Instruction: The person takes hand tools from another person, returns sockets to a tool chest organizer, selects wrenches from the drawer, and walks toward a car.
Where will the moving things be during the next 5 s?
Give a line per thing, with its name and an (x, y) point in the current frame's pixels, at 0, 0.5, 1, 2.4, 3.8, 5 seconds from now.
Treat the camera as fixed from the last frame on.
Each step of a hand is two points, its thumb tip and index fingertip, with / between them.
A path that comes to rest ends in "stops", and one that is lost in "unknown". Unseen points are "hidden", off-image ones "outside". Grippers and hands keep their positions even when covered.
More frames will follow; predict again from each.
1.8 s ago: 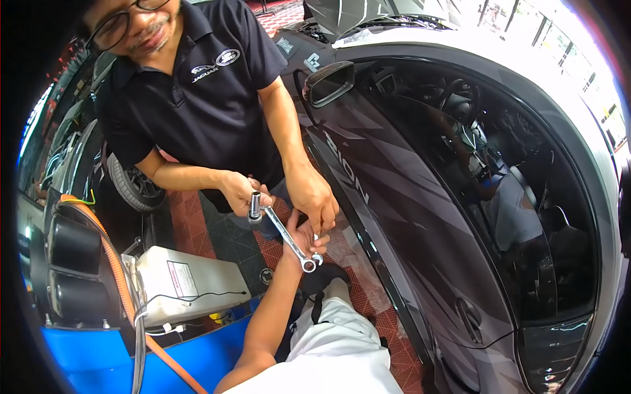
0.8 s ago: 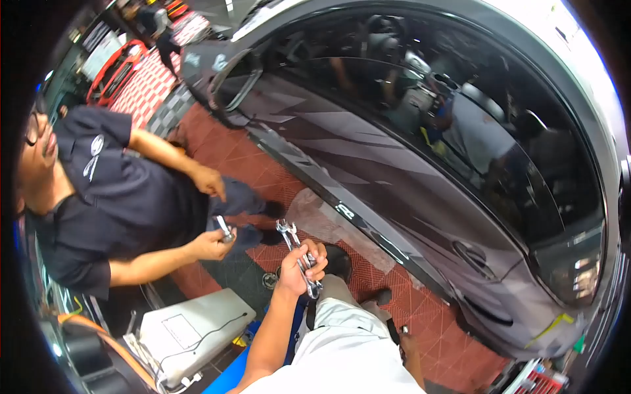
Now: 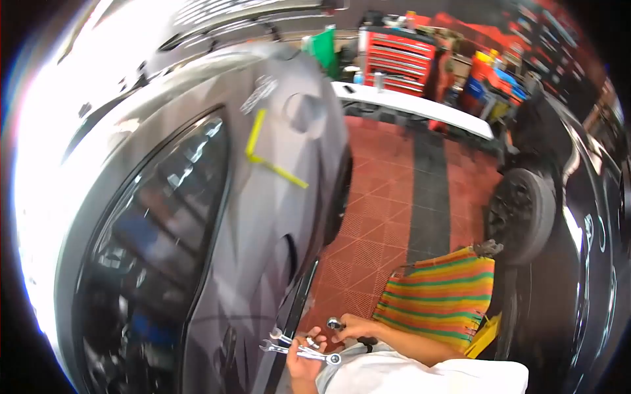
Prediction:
pair of chrome combination wrenches: (300, 350) (363, 226) (399, 137) (426, 64) (419, 54) (390, 69)
black-handled ratchet: (345, 330) (400, 234) (425, 158) (439, 72) (432, 58) (444, 53)
short chrome socket: (313, 343) (377, 224) (411, 140) (431, 66) (425, 56) (440, 50)
left hand: (292, 341)/(304, 345) (366, 217)/(380, 217) (402, 131)/(414, 137) (428, 62)/(434, 68) (425, 55)/(423, 59) (394, 70)/(393, 73)
right hand: (334, 340)/(344, 339) (387, 233)/(387, 236) (416, 150)/(415, 153) (434, 70)/(433, 71) (429, 55)/(429, 58) (442, 51)/(440, 50)

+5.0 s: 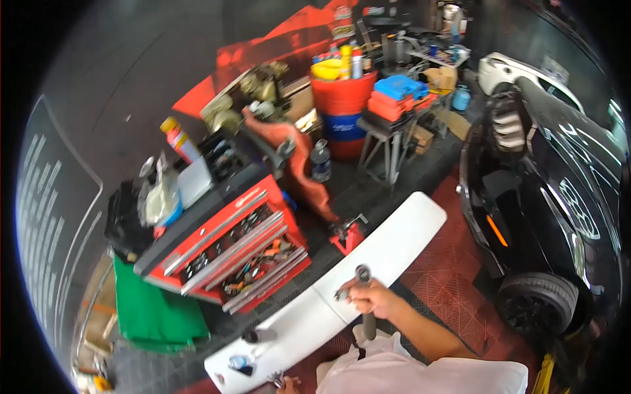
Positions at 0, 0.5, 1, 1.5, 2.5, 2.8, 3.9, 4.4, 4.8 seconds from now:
pair of chrome combination wrenches: (279, 381) outside outside (297, 341) (282, 347) (253, 325) (213, 312) (214, 279) (211, 278)
black-handled ratchet: (366, 298) (342, 300) (329, 281) (332, 301) (340, 305) (338, 291) (289, 310) (278, 307) (288, 312)
short chrome socket: (342, 295) (325, 280) (310, 290) (318, 321) (326, 309) (323, 288) (287, 301) (275, 300) (284, 306)
left hand: (288, 377)/(289, 376) outside outside (327, 323)/(311, 317) (276, 337)/(289, 332) (247, 316)/(254, 322) (209, 301)/(214, 306) (203, 269)/(209, 270) (207, 269)/(214, 272)
right hand: (352, 292)/(341, 291) (335, 276)/(331, 284) (316, 284)/(309, 283) (316, 309)/(315, 312) (325, 295)/(324, 306) (326, 280)/(322, 285) (293, 285)/(284, 296) (280, 287)/(273, 298) (285, 300)/(282, 302)

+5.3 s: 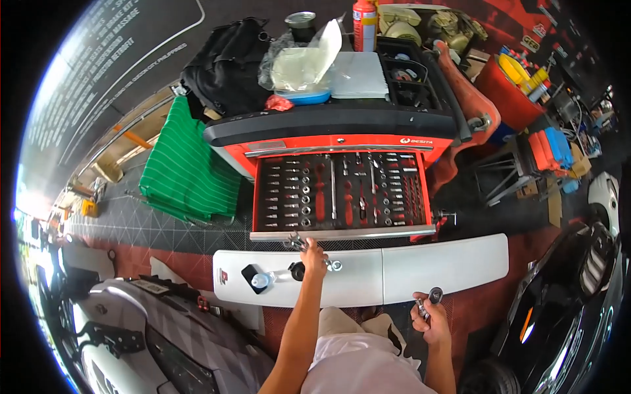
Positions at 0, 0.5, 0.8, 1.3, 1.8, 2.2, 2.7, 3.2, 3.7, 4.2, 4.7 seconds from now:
pair of chrome combination wrenches: (311, 252) (311, 285) (309, 290) (302, 313) (296, 337) (291, 360) (295, 371) (294, 370) (284, 367) (278, 364) (271, 357)
black-handled ratchet: (432, 310) (407, 311) (396, 312) (412, 318) outside outside outside (466, 363) (337, 251) (320, 229) (320, 230)
short chrome socket: (421, 308) (399, 294) (385, 295) hidden hidden hidden hidden hidden (334, 229) (321, 214) (319, 202)
red drawer with socket and bit organizer: (340, 194) (340, 207) (340, 210) (342, 215) stops
left hand: (311, 237)/(311, 242) (312, 270)/(312, 275) (311, 276)/(313, 280) (312, 304)/(314, 302) (310, 330)/(309, 329) (297, 346)/(301, 349) (300, 358)/(304, 362) (298, 357)/(303, 362) (285, 356)/(292, 360) (280, 353)/(287, 357) (272, 346)/(279, 351)
right hand: (427, 301)/(416, 296) (401, 301)/(394, 288) (385, 303)/(381, 294) (404, 314)/(407, 310) outside outside (493, 391)/outside (465, 365)/(459, 369) (335, 235)/(333, 231) (321, 209)/(326, 214) (314, 204)/(324, 206)

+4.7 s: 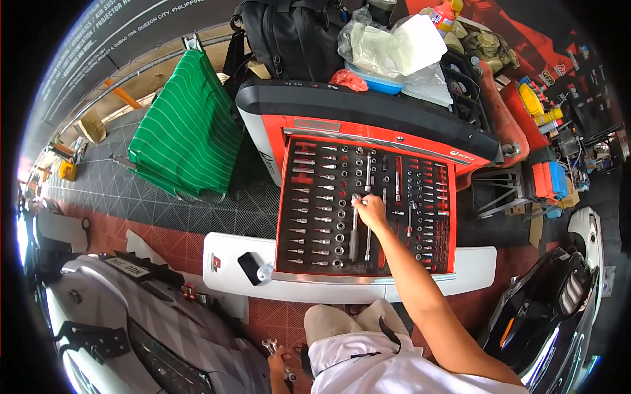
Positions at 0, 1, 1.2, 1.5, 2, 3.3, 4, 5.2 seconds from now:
short chrome socket: (357, 199) (355, 190) (347, 183) (345, 183) (359, 188) (395, 231) (388, 237) (382, 250)
right hand: (353, 201)/(361, 204) (353, 194)/(354, 185) (346, 188)/(347, 179) (347, 186)/(345, 179) (357, 189)/(358, 182) (401, 231)/(398, 231) (394, 239)/(391, 236) (391, 245)/(385, 247)

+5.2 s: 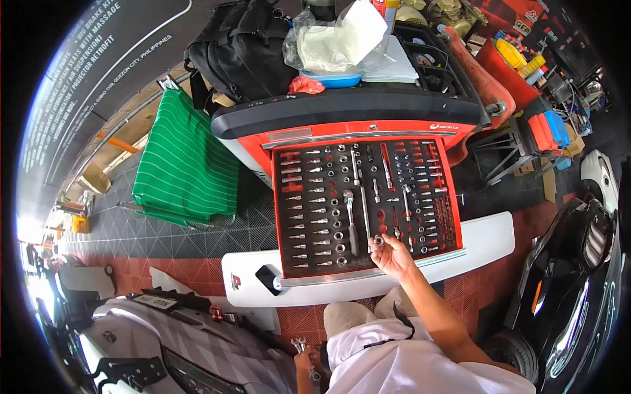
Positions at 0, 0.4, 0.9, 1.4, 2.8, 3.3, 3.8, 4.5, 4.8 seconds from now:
pair of chrome combination wrenches: (306, 359) (303, 354) (297, 315) (295, 325) (422, 324) (401, 328) (329, 391) (329, 370) (327, 375)
black-handled ratchet: (351, 223) (351, 223) (351, 223) (356, 225) (440, 321) (423, 328) (354, 385) (354, 365) (352, 369)
short chrome socket: (378, 240) (366, 240) hidden hidden (473, 315) (450, 227) (448, 242) (444, 265) (441, 276)
red drawer with pliers and large sockets: (361, 136) (361, 136) (361, 136) (361, 136) (361, 136) (361, 136) (360, 135) (368, 184) (360, 192)
left hand: (309, 347)/(315, 353) (300, 342)/(307, 342) (304, 309)/(304, 314) (302, 313)/(302, 316) (428, 314)/(422, 304) (404, 327)/(398, 308) (315, 393)/(311, 382) (315, 373)/(315, 356) (315, 377)/(314, 360)
right hand: (386, 234)/(379, 237) (378, 235)/(372, 234) (350, 221)/(357, 225) (350, 220)/(359, 221) (454, 284)/(441, 281) (432, 200)/(431, 200) (396, 139)/(399, 139) (423, 228)/(416, 238) (419, 258)/(412, 258)

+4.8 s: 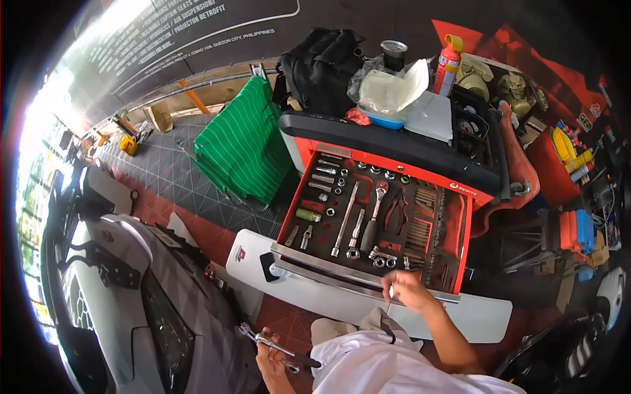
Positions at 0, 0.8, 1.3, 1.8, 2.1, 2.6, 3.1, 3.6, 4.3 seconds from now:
pair of chrome combination wrenches: (267, 346) (261, 366) (262, 359) (262, 352) (265, 353) (357, 316) (333, 320) (319, 318) (271, 316)
black-handled ratchet: (291, 354) (281, 370) (281, 363) (285, 359) (289, 359) (370, 323) (361, 337) (384, 314) (345, 247)
short chrome socket: (392, 292) (322, 213) (326, 213) (329, 211) (329, 211) hidden hidden hidden hidden
red drawer with pliers and large sockets: (375, 223) (375, 223) (375, 223) (372, 226) (373, 224) (388, 183) stops
left hand: (257, 341)/(265, 328) (250, 365)/(254, 353) (251, 355)/(256, 343) (250, 349)/(256, 335) (254, 350)/(259, 336) (370, 289)/(374, 273) (344, 316)/(348, 305) (322, 309)/(330, 304) (265, 307)/(281, 301)
right hand: (389, 282)/(383, 280) (327, 217)/(326, 210) (337, 222)/(332, 212) (349, 295)/(355, 289) (357, 282)/(363, 277) (346, 325)/(352, 314) (350, 327)/(348, 327) (372, 297)/(372, 301) (349, 234)/(358, 243)

